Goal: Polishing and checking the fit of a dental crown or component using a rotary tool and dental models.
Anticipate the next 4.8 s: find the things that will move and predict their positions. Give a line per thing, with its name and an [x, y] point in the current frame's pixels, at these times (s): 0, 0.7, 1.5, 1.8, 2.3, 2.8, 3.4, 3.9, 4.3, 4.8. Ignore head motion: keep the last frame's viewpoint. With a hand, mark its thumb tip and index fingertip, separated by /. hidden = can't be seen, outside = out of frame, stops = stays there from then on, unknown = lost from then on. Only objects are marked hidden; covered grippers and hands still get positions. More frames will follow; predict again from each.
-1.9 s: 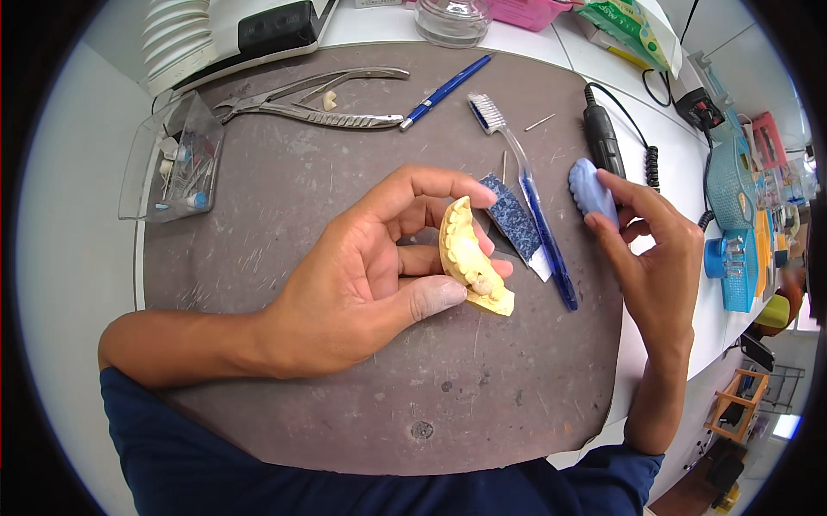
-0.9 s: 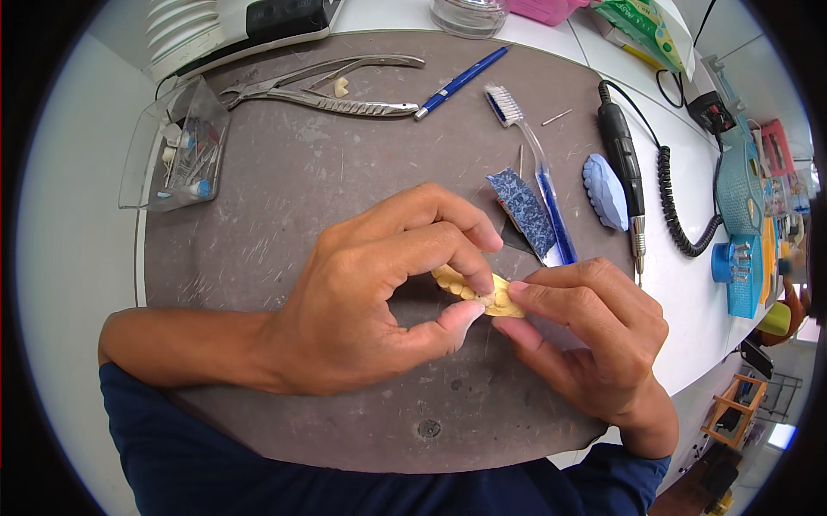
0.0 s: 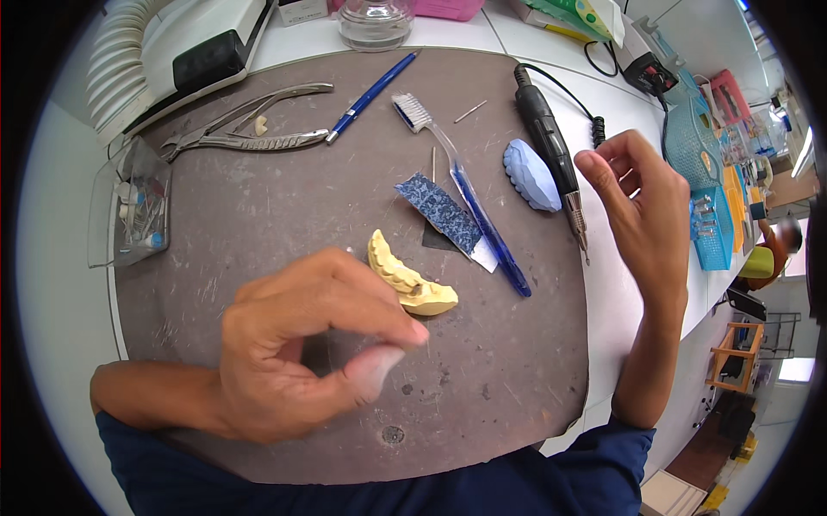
black and silver rotary handpiece: [553, 152] [674, 232] [514, 398] [506, 397] stops
left hand: [390, 359]/[410, 341] [414, 342]/[425, 316] [419, 341]/[439, 327] stops
right hand: [570, 162]/[598, 175] [719, 205]/[670, 205] [449, 377]/[479, 341] [451, 392]/[472, 348] [451, 389]/[469, 349] [451, 387]/[471, 347] [451, 386]/[470, 343] [450, 384]/[468, 345] [452, 384]/[471, 343] [447, 386]/[461, 348]

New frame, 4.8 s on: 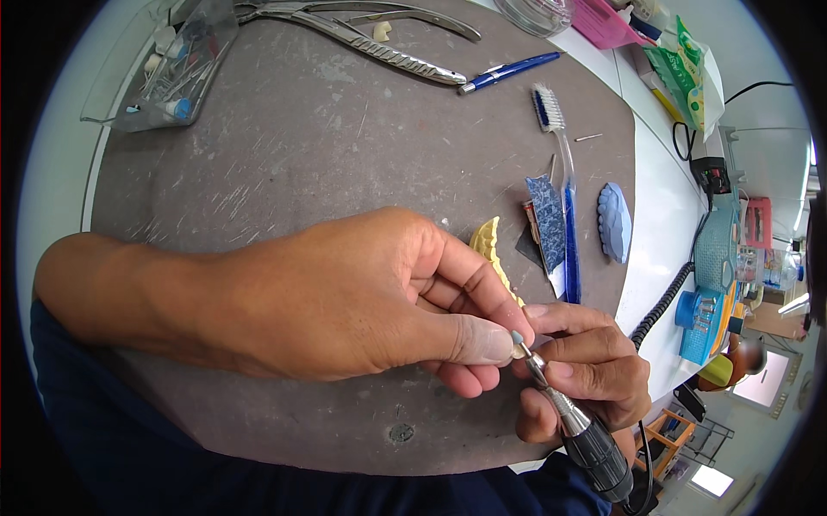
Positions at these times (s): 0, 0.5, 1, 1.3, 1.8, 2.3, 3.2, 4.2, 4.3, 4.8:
black and silver rotary handpiece: [579, 426] [580, 423] [595, 437] [590, 437] [592, 434] [575, 432] [575, 432] [583, 432] stops
left hand: [511, 351]/[510, 341] [512, 350]/[508, 339] [499, 348]/[521, 322] [493, 350]/[517, 319] [494, 351]/[518, 322] [499, 358]/[517, 325] stops
right hand: [493, 399]/[545, 372] [502, 400]/[557, 368] [516, 401]/[576, 376] [507, 402]/[564, 377] [509, 403]/[565, 375] [498, 406]/[544, 375] [494, 402]/[537, 376] [503, 411]/[550, 376] stops

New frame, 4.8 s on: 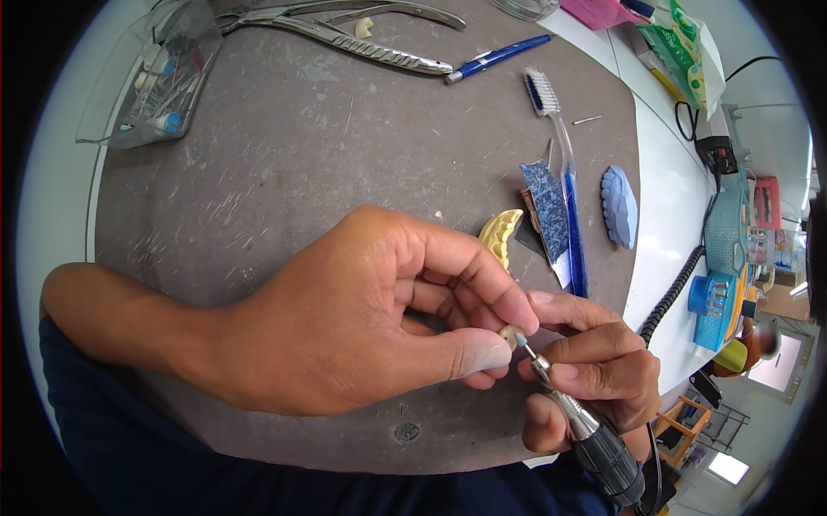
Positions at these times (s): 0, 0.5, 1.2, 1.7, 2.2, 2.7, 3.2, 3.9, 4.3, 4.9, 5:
yellow dental model: [498, 240] [498, 240] [498, 240] [498, 240] [498, 240] [498, 240] [498, 240] [498, 240] [498, 240] [498, 240] [494, 271]
small ivory dental crown: [510, 337] [514, 337] [516, 335] [516, 334] [511, 336] [509, 332] [512, 334] [501, 305] [504, 264] [519, 346] [536, 319]
black and silver rotary handpiece: [591, 431] [600, 427] [600, 429] [601, 430] [597, 425] [581, 429] [584, 428] [732, 305] [641, 182] [661, 196] [661, 196]
left hand: [499, 359]/[516, 325] [499, 356]/[512, 327] [504, 356]/[514, 331] [504, 352]/[515, 327] [500, 363]/[509, 327] [502, 365]/[504, 326] [499, 362]/[503, 324] [497, 326]/[506, 293] [508, 263]/[507, 268] [476, 344]/[472, 313] [460, 307]/[475, 234]
right hand: [508, 412]/[556, 372] [514, 403]/[568, 366] [512, 405]/[567, 371] [515, 401]/[568, 372] [516, 402]/[569, 367] [496, 398]/[542, 361] [497, 396]/[550, 359] [728, 258]/[686, 277] [645, 198]/[662, 196] [529, 343]/[555, 327] [546, 333]/[561, 323]

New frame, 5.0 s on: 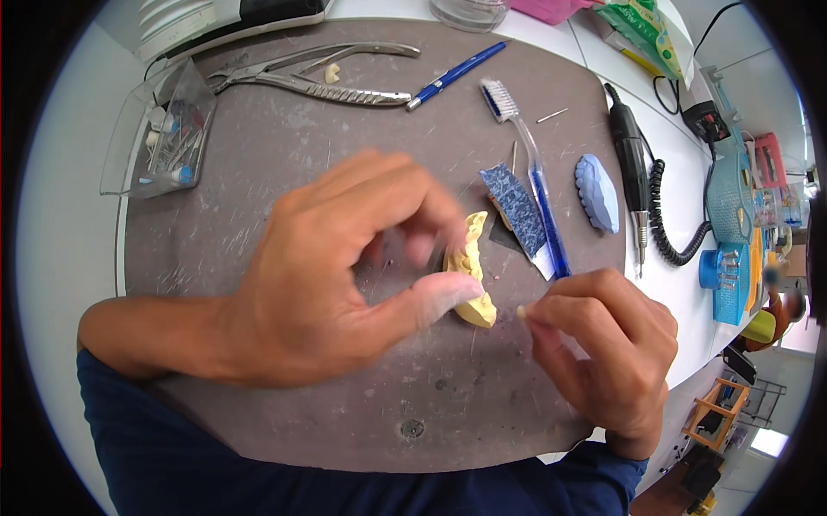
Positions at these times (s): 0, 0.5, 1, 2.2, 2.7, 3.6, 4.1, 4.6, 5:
yellow dental model: [468, 271] [474, 271] [480, 284] [486, 270] [488, 259] [494, 264] [498, 265] [497, 268] [495, 272]
blue dental model: [597, 193] [597, 193] [597, 193] [597, 193] [598, 191] [549, 253] stops
small ivory dental crown: [522, 312] [517, 322] [514, 326] [499, 302] [503, 290] [510, 299] [511, 296] [510, 299] hidden
left hand: [442, 306]/[447, 240] [440, 309]/[490, 226] [463, 341]/[488, 238] [474, 321]/[503, 214] [488, 296]/[511, 229] [496, 298]/[513, 233] [487, 306]/[504, 226] [490, 313]/[501, 230] [498, 316]/[508, 240]
right hand: [536, 325]/[542, 312] [550, 340]/[561, 316] [521, 338]/[527, 318] [574, 279]/[600, 241] [611, 213]/[624, 188] [549, 312]/[568, 215] [545, 312]/[565, 218] [542, 312]/[558, 221] [538, 314]/[558, 228]

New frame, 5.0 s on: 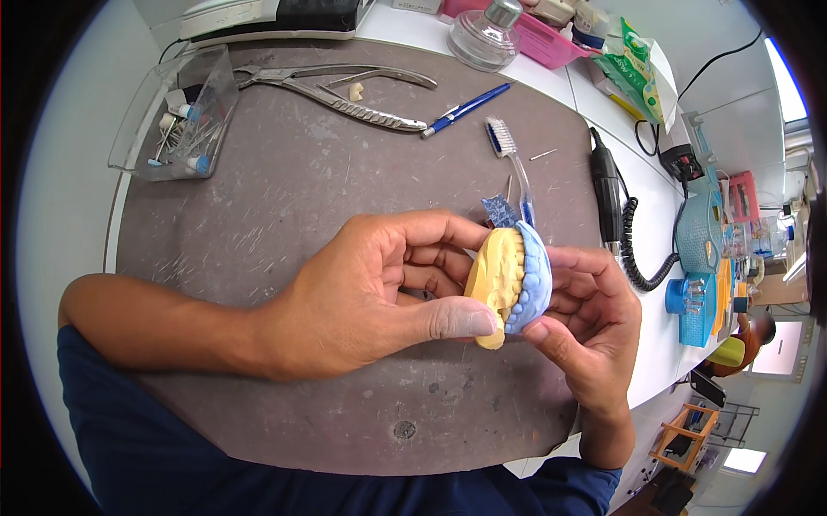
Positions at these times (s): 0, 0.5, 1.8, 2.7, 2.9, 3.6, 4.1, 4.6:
yellow dental model: [495, 284] [495, 286] [476, 292] [478, 277] [475, 287] [476, 268] stops
blue dental model: [532, 276] [533, 287] [515, 291] [516, 280] [515, 288] [593, 249] [581, 227] [592, 230]
small ivory dental crown: hidden hidden [482, 322] [486, 304] [484, 319] [486, 302] [480, 288] [489, 290]
left hand: [499, 319]/[504, 259] [489, 339]/[507, 257] [472, 342]/[482, 241] [484, 315]/[481, 226] [475, 342]/[484, 237] [475, 310]/[488, 210] [466, 286]/[483, 198] [470, 297]/[486, 212]
right hand: [526, 323]/[544, 251] [522, 330]/[544, 264] [505, 330]/[515, 252] [503, 329]/[515, 244] [495, 347]/[511, 248] [572, 289]/[597, 215] [583, 256]/[596, 210] [582, 268]/[602, 214]

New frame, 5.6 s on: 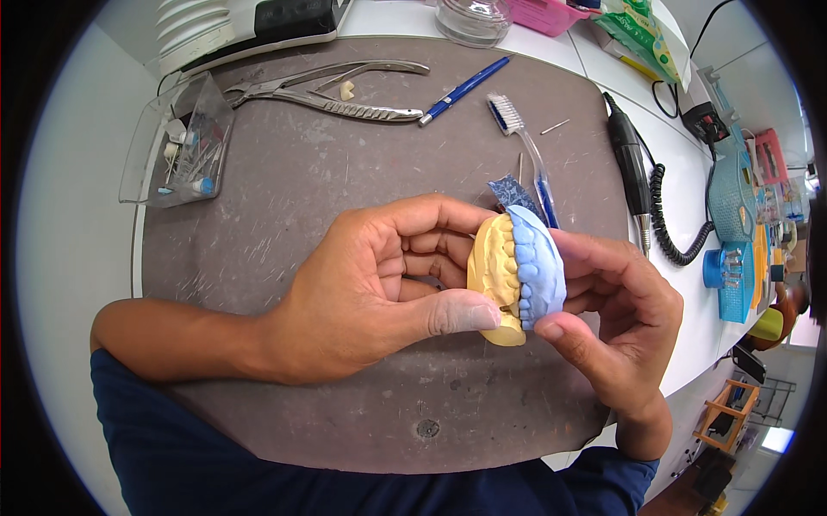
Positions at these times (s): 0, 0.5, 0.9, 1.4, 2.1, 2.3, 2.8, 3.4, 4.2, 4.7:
yellow dental model: [494, 275] [498, 278] [499, 282] [498, 278] [488, 279] [488, 280] [491, 286] [488, 290] [487, 297] [484, 277]
blue dental model: [539, 267] [541, 273] [541, 275] [539, 274] [530, 274] [531, 277] [532, 281] [528, 286] [526, 292] [597, 229]
left hand: [489, 323]/[494, 231] [496, 337]/[498, 240] [490, 341]/[498, 243] [491, 340]/[503, 234] [494, 326]/[491, 235] [488, 340]/[490, 242] [488, 352]/[493, 249] [486, 351]/[491, 255] [482, 363]/[490, 270] [486, 328]/[486, 244]
right hand: [534, 327]/[554, 233] [531, 327]/[547, 227] [527, 333]/[547, 226] [522, 330]/[544, 226] [521, 326]/[533, 225] [520, 329]/[534, 228] [520, 338]/[538, 234] [516, 339]/[530, 244] [510, 356]/[527, 256] [574, 278]/[603, 183]

